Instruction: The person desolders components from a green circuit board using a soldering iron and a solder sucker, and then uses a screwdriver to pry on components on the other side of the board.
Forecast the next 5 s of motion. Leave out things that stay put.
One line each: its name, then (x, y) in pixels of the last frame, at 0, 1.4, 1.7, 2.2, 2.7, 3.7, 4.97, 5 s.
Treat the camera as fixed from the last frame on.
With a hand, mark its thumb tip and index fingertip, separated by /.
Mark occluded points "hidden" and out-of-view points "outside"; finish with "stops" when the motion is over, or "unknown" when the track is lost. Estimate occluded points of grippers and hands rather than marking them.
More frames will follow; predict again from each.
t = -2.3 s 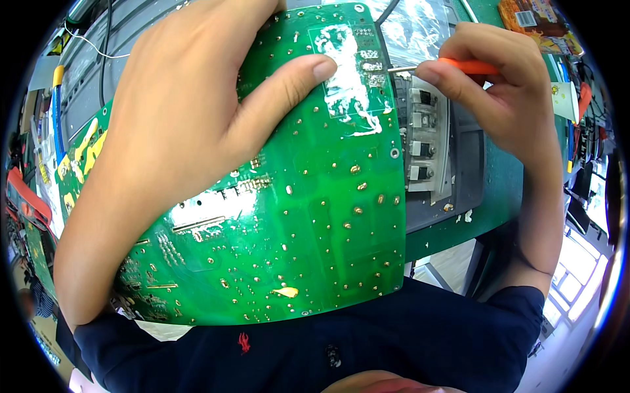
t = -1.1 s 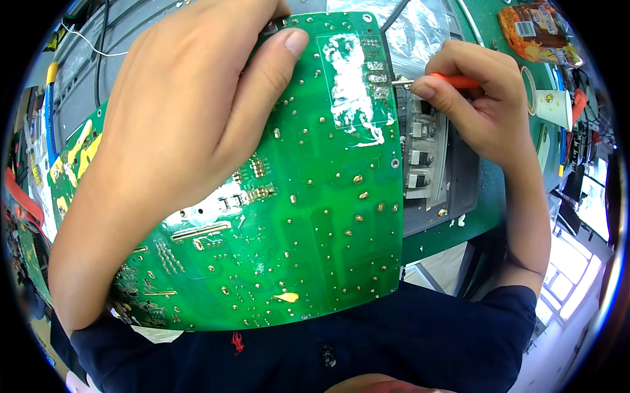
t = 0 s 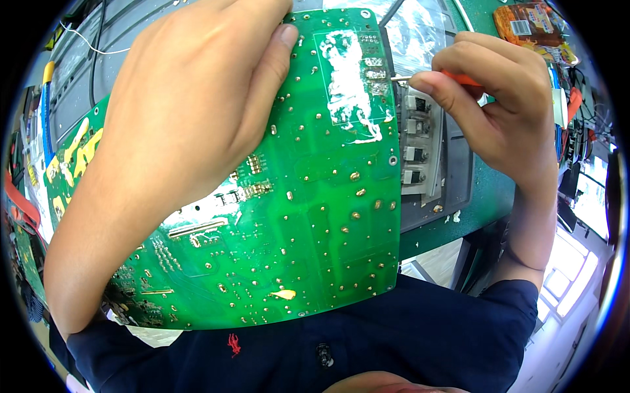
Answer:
orange-handled screwdriver: (452, 78) (438, 81) (438, 79) (432, 73) (430, 73) (426, 85) (426, 72) (424, 70)
left hand: (293, 31)/(292, 14) (282, 38)/(253, 34) (294, 36)/(274, 13) (352, 189)/(339, 5) (353, 182)/(339, 9) (327, 200)/(353, 18) (282, 169)/(322, 19) (281, 168)/(320, 19)
right hand: (425, 76)/(445, 76) (399, 106)/(444, 93) (378, 122)/(460, 105) (382, 124)/(454, 103) (383, 134)/(452, 100) (368, 145)/(424, 90) (398, 82)/(416, 74) (398, 82)/(415, 74)

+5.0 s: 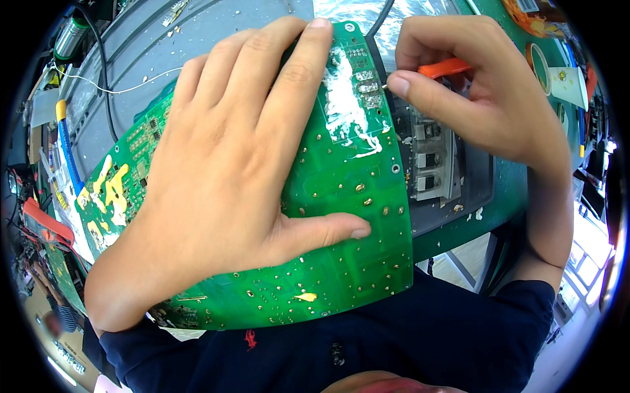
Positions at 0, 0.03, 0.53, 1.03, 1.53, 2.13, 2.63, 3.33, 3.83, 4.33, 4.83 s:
orange-handled screwdriver: (432, 71) (429, 69) (432, 76) (431, 78) (441, 96) (438, 100) (435, 126) (458, 107) (529, 38) (520, 42) (511, 46)
left hand: (300, 179)/(312, 32) (299, 179)/(310, 32) (299, 183)/(308, 31) (298, 180)/(309, 29) (343, 214)/(335, 34) (325, 161)/(325, 25) (350, 175)/(319, 33) (358, 199)/(350, 25) (354, 191)/(318, 15) (237, 41)/(224, 54) (242, 35)/(209, 48)
right hand: (403, 86)/(422, 74) (403, 86)/(421, 74) (409, 94)/(416, 71) (413, 97)/(424, 80) (408, 97)/(425, 83) (406, 85)/(441, 78) (393, 110)/(469, 103) (406, 86)/(429, 76) (495, 25)/(501, 24) unknown

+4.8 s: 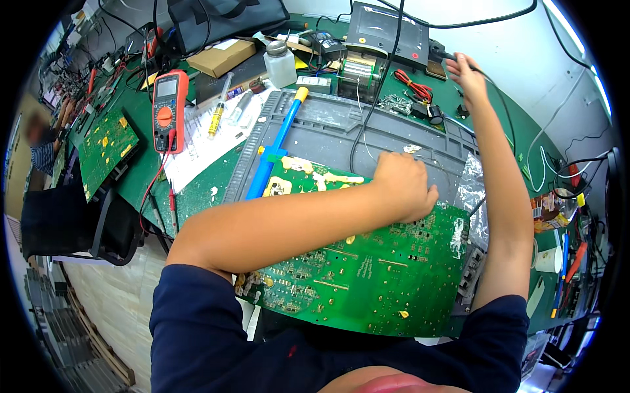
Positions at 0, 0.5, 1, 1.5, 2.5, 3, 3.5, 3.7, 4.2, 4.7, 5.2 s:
black soldering iron: (445, 55) (564, 152) (558, 237) (548, 238) (505, 250) (516, 240) (527, 230) (544, 229) (538, 228) (522, 225) (506, 251)
thin silver solder wire: (368, 147) (374, 131) (403, 146) (445, 206) (442, 224) (441, 223) (442, 224) (442, 224) (444, 218) (449, 221) (453, 224)
left hand: (431, 188)/(406, 177) (447, 173)/(420, 171) (455, 213)/(447, 201) (445, 206)/(452, 207) (450, 223)/(457, 222) (443, 218)/(450, 219) (449, 223)/(455, 222) (447, 219)/(452, 220) stops
right hand: (458, 53)/(456, 54) (580, 166)/(565, 144) (575, 226)/(570, 205) (560, 249)/(552, 232) (556, 262)/(538, 246) unknown

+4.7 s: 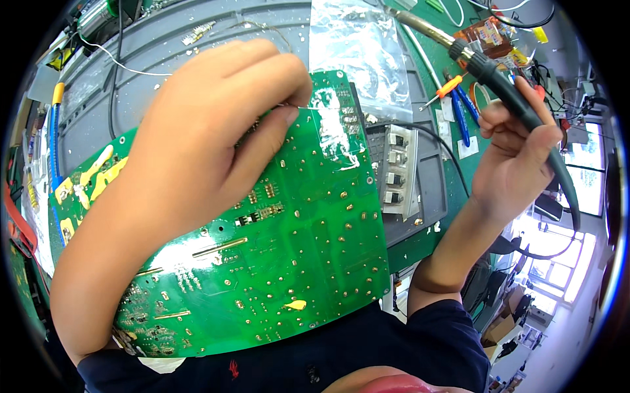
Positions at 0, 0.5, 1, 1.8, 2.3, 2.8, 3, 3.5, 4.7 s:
black soldering iron: (484, 71) (465, 123) (457, 149) (460, 150) (461, 150) (462, 149) (461, 148) (459, 144) (455, 137)
thin silver solder wire: (311, 108) (319, 115) (316, 119) (317, 115) (314, 115) (318, 117) (317, 117) (317, 117) (324, 119)
left hand: (272, 110)/(286, 100) (282, 109)/(298, 103) (298, 117)/(316, 110) (283, 113)/(301, 106) (302, 114)/(319, 107) (285, 115)/(304, 108) unknown
right hand: (557, 133)/(517, 79) (532, 152)/(503, 120) (533, 166)/(498, 142) (535, 169)/(497, 140) (534, 169)/(500, 142) (532, 166)/(498, 139) (532, 165)/(496, 139) (527, 158)/(492, 134) (522, 151)/(489, 124)

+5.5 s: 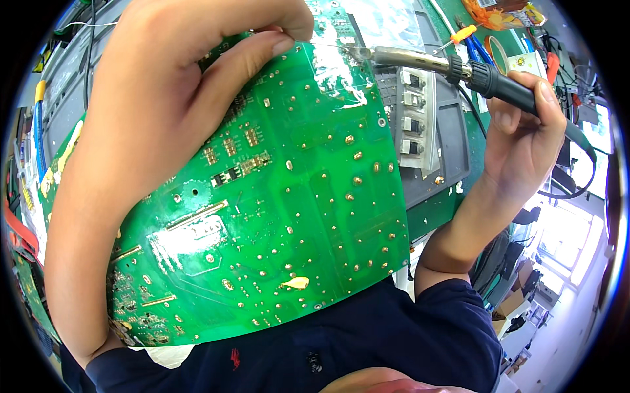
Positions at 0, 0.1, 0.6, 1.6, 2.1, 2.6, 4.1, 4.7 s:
black soldering iron: (471, 75) (471, 75) (471, 74) (470, 76) (472, 74) (468, 72) (457, 63) (458, 61)
thin silver solder wire: (318, 43) (315, 40) (84, 43) (97, 52) stops
left hand: (305, 43)/(301, 13) (302, 43)/(301, 12) (283, 48)/(277, 10) (306, 57)/(286, 5) (286, 60)/(261, 7) (288, 44)/(270, 5) (159, 4)/outside (61, 182)/(54, 138)
right hand: (549, 94)/(511, 67) (549, 94)/(512, 65) (548, 93)/(512, 64) (543, 90)/(508, 66) (546, 90)/(509, 64) (541, 86)/(504, 64) (515, 65)/(489, 58) (518, 62)/(488, 53)

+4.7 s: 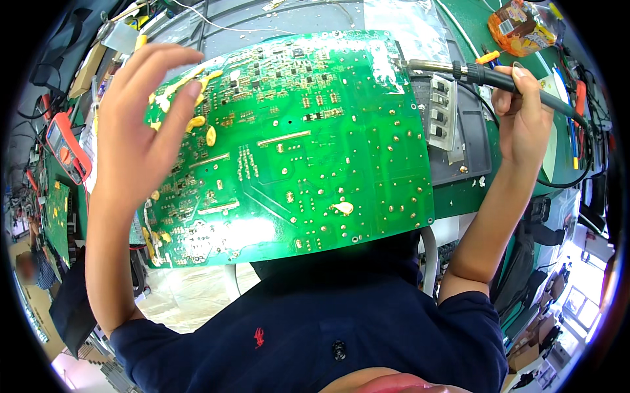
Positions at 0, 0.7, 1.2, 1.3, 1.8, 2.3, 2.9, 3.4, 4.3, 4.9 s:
black soldering iron: (474, 74) (477, 80) (483, 87) (483, 88) (482, 85) (483, 87) (476, 81) (482, 83) (480, 80) (472, 79)
blue solder sucker with yellow cap: (141, 42) (141, 42) (141, 42) (141, 42) (141, 42) (141, 42) (141, 42) (141, 42) (127, 117) (74, 132)
left hand: (190, 85)/(196, 58) (350, 92)/(363, 40) (351, 97)/(368, 40) unknown
right hand: (518, 69)/(496, 66) (530, 78)/(503, 69) (536, 84)/(507, 75) (536, 85)/(507, 76) (533, 84)/(505, 76) (533, 87)/(505, 76) (525, 81)/(500, 72) (521, 81)/(502, 76) (516, 75)/(498, 73) (509, 75)/(492, 73)

